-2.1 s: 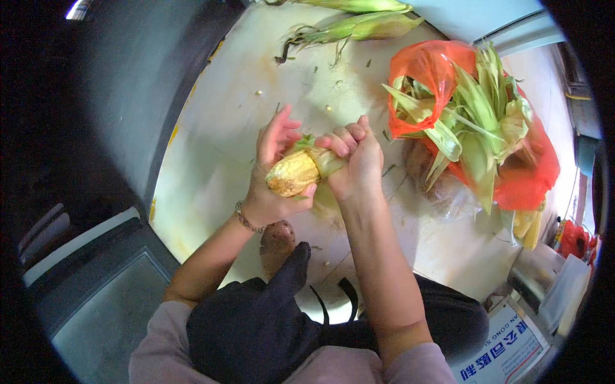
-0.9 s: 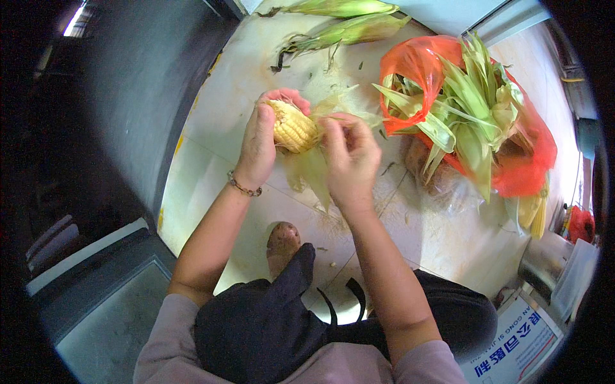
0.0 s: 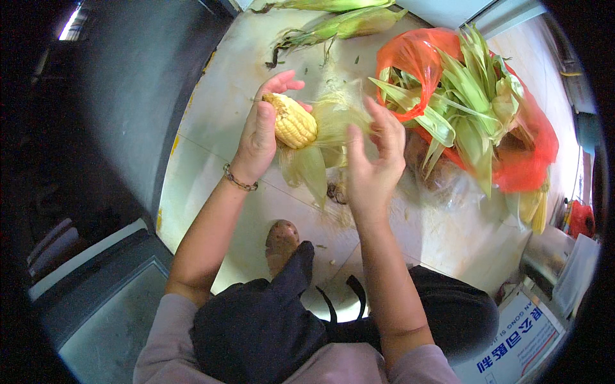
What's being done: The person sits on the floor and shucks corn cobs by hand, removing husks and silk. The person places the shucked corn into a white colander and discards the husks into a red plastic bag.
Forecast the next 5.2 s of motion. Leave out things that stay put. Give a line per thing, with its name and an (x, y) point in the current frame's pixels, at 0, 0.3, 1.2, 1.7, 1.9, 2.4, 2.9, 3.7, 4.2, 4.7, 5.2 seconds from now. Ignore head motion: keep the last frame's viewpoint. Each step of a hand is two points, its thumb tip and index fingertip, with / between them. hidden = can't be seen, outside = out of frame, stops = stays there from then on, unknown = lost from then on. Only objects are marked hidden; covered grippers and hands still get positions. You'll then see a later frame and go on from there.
large yellow corn cob: (291, 121) (296, 118) (300, 143) (334, 193) (309, 221) (328, 193) (321, 193) (293, 190) (314, 205) (310, 201) (306, 204)
bunch of outer corn husks: (322, 149) (309, 164) (311, 180) (303, 163) (294, 174) (303, 153) (302, 157) (289, 147) (308, 152) (307, 145) (317, 141)
left hand: (264, 102)/(295, 74) (293, 111)/(309, 75) (321, 140)/(313, 122) (266, 192)/(302, 211) (301, 188)/(330, 211) (335, 169)/(339, 179) (329, 178)/(333, 193) (294, 171)/(315, 188) (324, 185)/(330, 191) (313, 184)/(331, 193) (298, 136)/(334, 178)
right hand: (347, 129)/(359, 108) (314, 118)/(318, 109) (335, 114)/(332, 129) (345, 151)/(349, 164) (320, 169)/(332, 184) (337, 127)/(342, 142) (345, 110)/(352, 123) (301, 130)/(307, 135) (339, 118)/(347, 131) (359, 116)/(364, 130) (320, 154)/(336, 132)

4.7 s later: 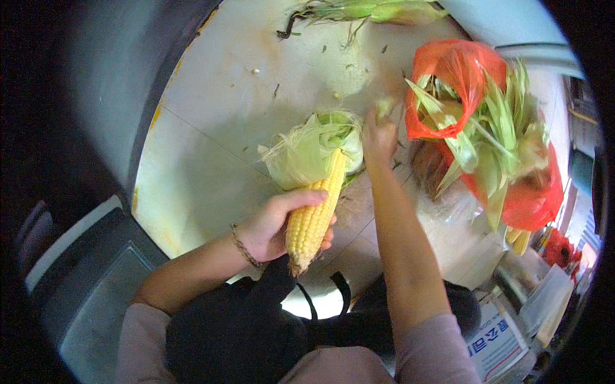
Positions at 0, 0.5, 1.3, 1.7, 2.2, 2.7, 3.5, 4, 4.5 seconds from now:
large yellow corn cob: (315, 211) (312, 216) (306, 206) (292, 223) (303, 252) (304, 264) (289, 295) (317, 171) (324, 196)
bunch of outer corn husks: (317, 144) (334, 142) (347, 174) (368, 180) (378, 215) (384, 228) (380, 268) (354, 192) (362, 217)
left hand: (323, 194)/(338, 201) (313, 136)/(344, 187) (326, 205)/(333, 207) (334, 228)/(325, 207) (324, 270)/(330, 226) (335, 306)/(338, 259) (286, 353)/(305, 290) (320, 212)/(308, 170) (317, 223)/(316, 179)
right hand: (369, 108)/(370, 123) (337, 163)/(357, 137) (367, 114)/(375, 113) (319, 152)/(336, 130) (391, 136)/(397, 135) (386, 275)/(386, 164) (386, 280)/(372, 253) (382, 172)/(377, 155) (351, 148)/(352, 156)

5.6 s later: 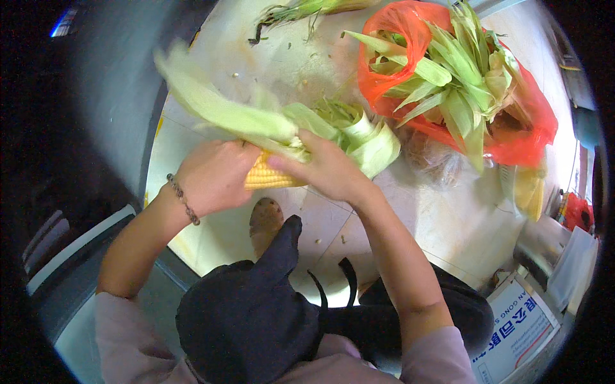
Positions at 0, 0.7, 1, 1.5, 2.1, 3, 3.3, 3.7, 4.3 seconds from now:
large yellow corn cob: (264, 171) (266, 187) (247, 179) (263, 190) (201, 164) (326, 141) (361, 151) (350, 145) (355, 146)
bunch of outer corn husks: (356, 139) (351, 117) (351, 123) (348, 135) stops
bunch of pale inner corn husks: (231, 108) (280, 133) (271, 132) (299, 91) (292, 95) stops
left hand: (246, 179)/(251, 157) (255, 202)/(254, 164) (232, 193)/(233, 161) (252, 208)/(253, 174) (212, 170)/(225, 159) (281, 167)/(278, 200) (229, 144)/(232, 179) (290, 157)/(290, 179) (316, 128)/(337, 137)
right hand: (278, 157)/(293, 139) (382, 109)/(359, 101) (329, 107)/(357, 98) (300, 125)/(295, 140) (431, 88)/(424, 116) (373, 97)/(353, 95) (402, 96)/(372, 89) (401, 105)/(369, 91) (416, 102)/(376, 84)

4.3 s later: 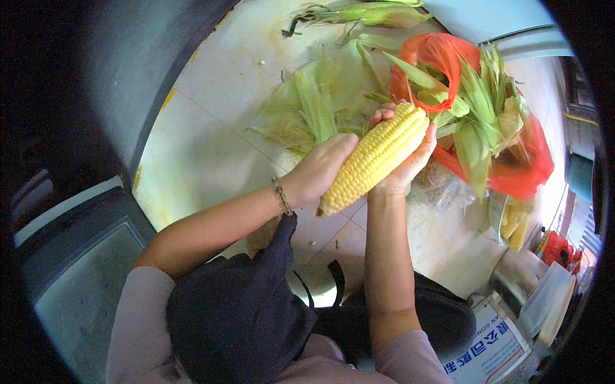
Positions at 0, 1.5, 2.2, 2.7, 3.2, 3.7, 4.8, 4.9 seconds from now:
large yellow corn cob: (375, 157) (528, 233) (524, 230) stops
ear of corn with dark silk: (370, 14) (370, 14) (370, 14) (378, 18) (425, 46) (437, 320) (433, 286) (430, 285)
bunch of outer corn husks: (363, 145) (363, 145) (363, 145) (390, 174) (405, 170) stops
left hand: (351, 133)/(362, 146) (317, 121)/(302, 129) (302, 99)/(294, 67) (327, 26)/(327, 10) (379, 22)/(364, 49) (392, 282)/(393, 300) (415, 303)/(410, 317) (407, 294)/(404, 309)
right hand: (440, 129)/(410, 105) (515, 235)/(515, 243) (428, 218)/(436, 188) (360, 195)/(355, 161) (382, 94)/(429, 59) (400, 298)/(412, 272) (461, 203)/(449, 206) (456, 209)/(444, 214)

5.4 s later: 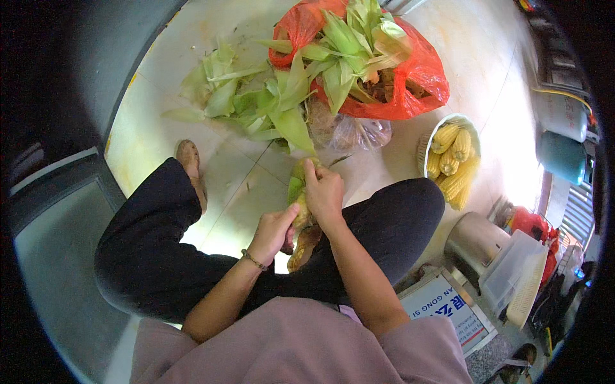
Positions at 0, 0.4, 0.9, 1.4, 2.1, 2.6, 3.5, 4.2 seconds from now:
ear of corn with dark silk: (302, 197) (305, 188) (294, 193) (276, 197) (275, 200) (272, 202) (278, 203) (285, 197)
left hand: (296, 204)/(294, 230) (295, 207)/(292, 225) (290, 207)/(306, 220) (271, 206)/(287, 213) (279, 208)/(290, 205) (282, 215)/(286, 212) (297, 226)/(297, 224) (295, 220)/(305, 211)
right hand: (308, 162)/(310, 176) (323, 144)/(328, 155) (306, 197)/(313, 217) (289, 223)/(301, 219) (300, 204)/(311, 207) (306, 193)/(311, 201) (291, 170)/(300, 176) (298, 216)/(310, 223)

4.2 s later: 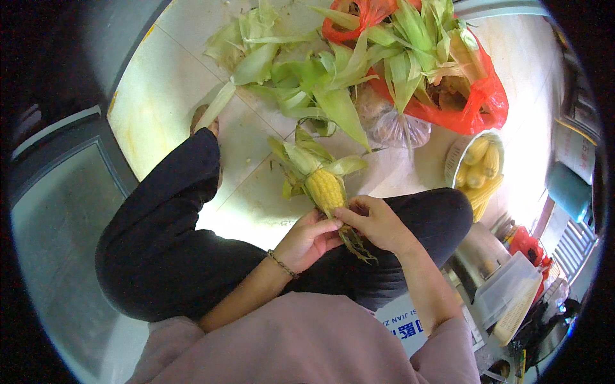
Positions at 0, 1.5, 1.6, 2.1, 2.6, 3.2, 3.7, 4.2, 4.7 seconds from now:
ear of corn with dark silk: (324, 188) (311, 187) (314, 188) (340, 198) (331, 205) (327, 202) (320, 187) (308, 174) (310, 176)
left hand: (335, 217)/(343, 206) (302, 168)/(325, 166) (303, 167)/(328, 164) (315, 173)/(339, 191) (337, 192)/(346, 197) (338, 202)/(340, 207) (308, 165)/(333, 178) (290, 157)/(326, 166) (292, 158)/(333, 173)
right hand: (337, 212)/(345, 218) (326, 157)/(331, 168) (323, 158)/(328, 169) (338, 168)/(353, 175) (328, 164)/(338, 177) (330, 143)/(334, 141) (359, 170)/(363, 149) (321, 187)/(322, 176) (385, 150)/(393, 139)

